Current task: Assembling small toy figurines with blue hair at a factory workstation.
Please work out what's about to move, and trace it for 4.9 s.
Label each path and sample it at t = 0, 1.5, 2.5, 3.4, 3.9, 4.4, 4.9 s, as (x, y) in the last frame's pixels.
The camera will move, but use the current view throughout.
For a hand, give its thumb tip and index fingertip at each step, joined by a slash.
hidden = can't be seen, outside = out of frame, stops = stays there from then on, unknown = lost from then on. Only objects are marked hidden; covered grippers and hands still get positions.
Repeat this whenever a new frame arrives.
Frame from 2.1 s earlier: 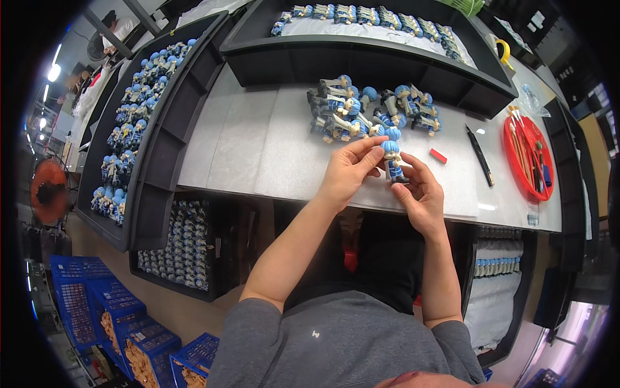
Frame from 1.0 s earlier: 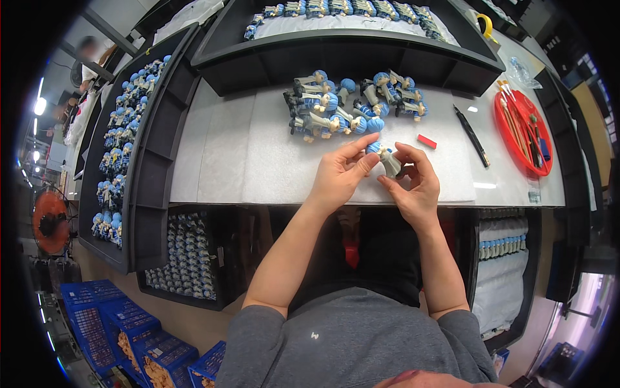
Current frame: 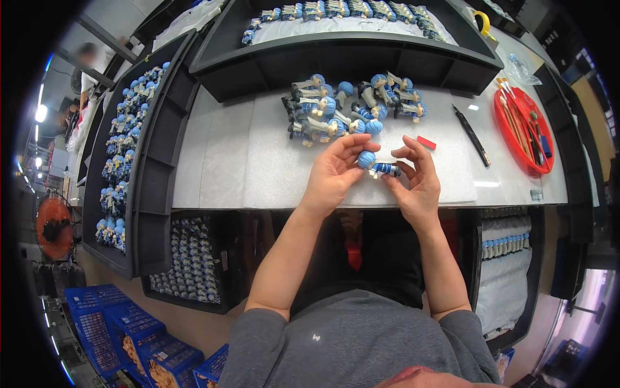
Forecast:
blue-haired toy figurine: (379, 166) (378, 159) (382, 165) (389, 174) (388, 171) (382, 184) (500, 286)
left hand: (366, 171)/(370, 137) (364, 152)/(368, 138) (378, 173)/(378, 153) (390, 197)/(381, 182) (389, 194)/(381, 178) (365, 182)/(370, 170) (353, 171)/(357, 161)
right hand: (385, 177)/(403, 139) (377, 179)/(390, 150) (407, 160)/(418, 139) (403, 158)/(406, 145) (406, 151)/(410, 138) (398, 198)/(397, 180) (498, 289)/(504, 284)

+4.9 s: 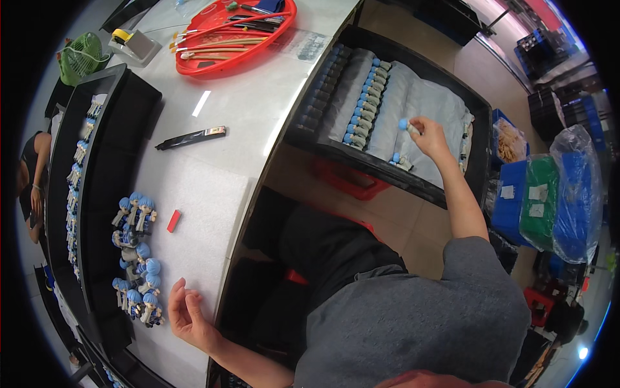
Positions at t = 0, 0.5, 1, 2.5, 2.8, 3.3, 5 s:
blue-haired toy figurine: (410, 127) (402, 147) stops
blue-haired toy figurine: (148, 309) (148, 309) (148, 309) (178, 299) stops
left hand: (189, 295)/(181, 288) (187, 298)/(179, 290) (196, 284)/(189, 279) (169, 301)/(162, 286) (169, 300)/(162, 284) (168, 301)/(161, 284) (182, 305)/(161, 298)
right hand: (413, 130)/(411, 119) (404, 151)/(404, 144) (225, 235)/(205, 225) (198, 297)/(173, 280) (204, 304)/(171, 280) (203, 301)/(168, 277) (196, 292)/(167, 275)

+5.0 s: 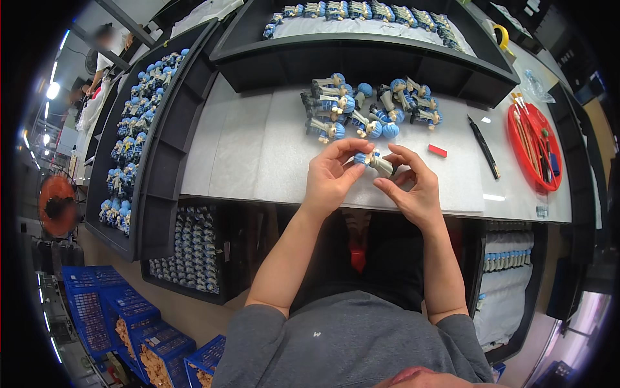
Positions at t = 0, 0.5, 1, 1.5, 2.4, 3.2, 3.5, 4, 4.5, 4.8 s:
blue-haired toy figurine: (374, 162) (374, 161) (382, 161) (380, 168) (410, 181) (483, 304) (485, 294) stops
blue-haired toy figurine: (335, 103) (335, 103) (335, 103) (335, 103) (335, 103) (335, 103) (335, 103) (335, 103) (354, 101) (367, 158)
small red eraser block: (437, 151) (437, 151) (431, 146) (380, 156) (422, 150) stops
left hand: (363, 167)/(365, 142) (365, 172)/(370, 146) (378, 177)/(376, 154) (381, 180)/(376, 162) (355, 174)/(363, 157) (346, 165)/(352, 153) (349, 170)/(353, 159) (376, 176)/(379, 169) (352, 110)/(360, 96) (363, 145)/(367, 131)
right hand: (379, 181)/(390, 148) (390, 178)/(389, 148) (435, 150)/(436, 143) (389, 160)/(386, 154) (418, 196)/(423, 177) (478, 309)/(481, 307) (487, 295)/(494, 291) (397, 172)/(401, 157) (377, 167)/(378, 155) (369, 178)/(379, 143)

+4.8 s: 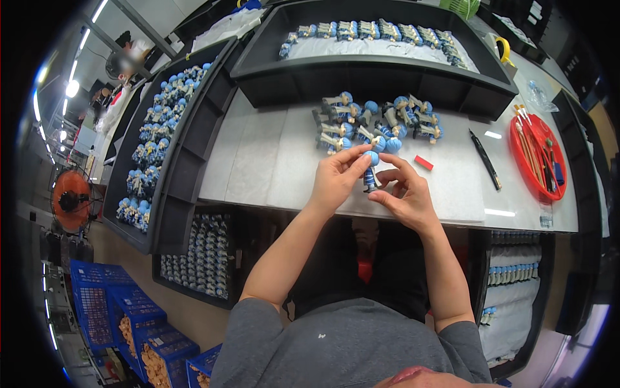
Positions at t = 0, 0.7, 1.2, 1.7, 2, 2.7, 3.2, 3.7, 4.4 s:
blue-haired toy figurine: (370, 171) (371, 166) (371, 167) (370, 167) (371, 167) (368, 164) (299, 167) (155, 153) hidden
left hand: (367, 159)/(371, 146) (359, 163)/(366, 151) (361, 164)/(368, 151) (360, 163)/(367, 152) (360, 164)/(367, 150) (362, 165)/(364, 147) (318, 182)/(307, 144) (159, 158)/(152, 149) (295, 133)/(294, 114)
right hand: (373, 189)/(382, 157) (386, 185)/(384, 152) (385, 186)/(384, 153) (385, 185)/(385, 153) (385, 186)/(385, 153) (384, 183)/(386, 148) (379, 196)/(390, 154) stops

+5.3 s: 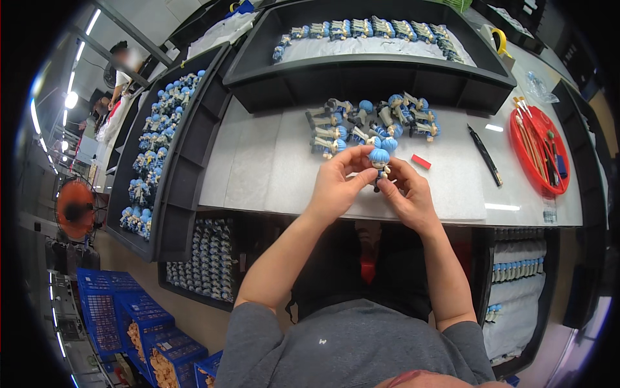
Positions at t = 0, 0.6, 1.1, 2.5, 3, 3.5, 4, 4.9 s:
blue-haired toy figurine: (380, 167) (372, 175) (372, 177) (375, 182) (383, 184) stops
small red eraser block: (420, 162) (420, 162) (420, 162) (420, 162) (417, 163) (401, 173) (399, 176) (395, 179)
left hand: (374, 169)/(376, 147) (359, 167)/(369, 158) (362, 169)/(370, 158) (379, 196)/(374, 174) (387, 188)/(378, 168) stops
right hand: (378, 183)/(381, 158) (372, 193)/(373, 165) (367, 200)/(373, 165) (413, 168)/(416, 150) (423, 170)/(421, 162) (410, 175)/(409, 169) stops

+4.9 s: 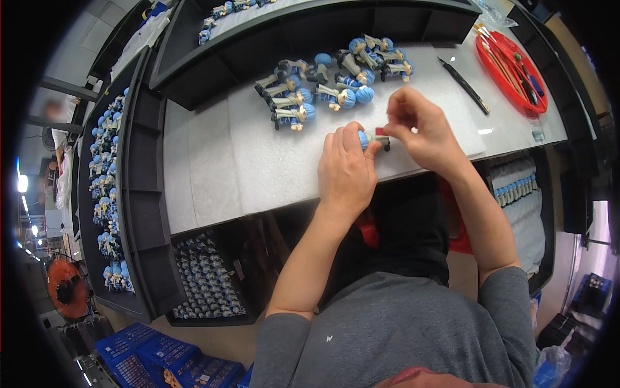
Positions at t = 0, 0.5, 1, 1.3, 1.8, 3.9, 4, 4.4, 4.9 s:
small red eraser block: (381, 131) (380, 133) (381, 132) (390, 122) (383, 130) (384, 123) (386, 124) (387, 124) (382, 129)
right hand: (390, 123)/(395, 113) (388, 124)/(395, 117) (390, 124)/(400, 116) (397, 119)/(401, 113) (387, 130)/(378, 111) (388, 118)/(407, 108) (387, 120)/(406, 109) (389, 119)/(408, 107) (391, 123)/(403, 111)

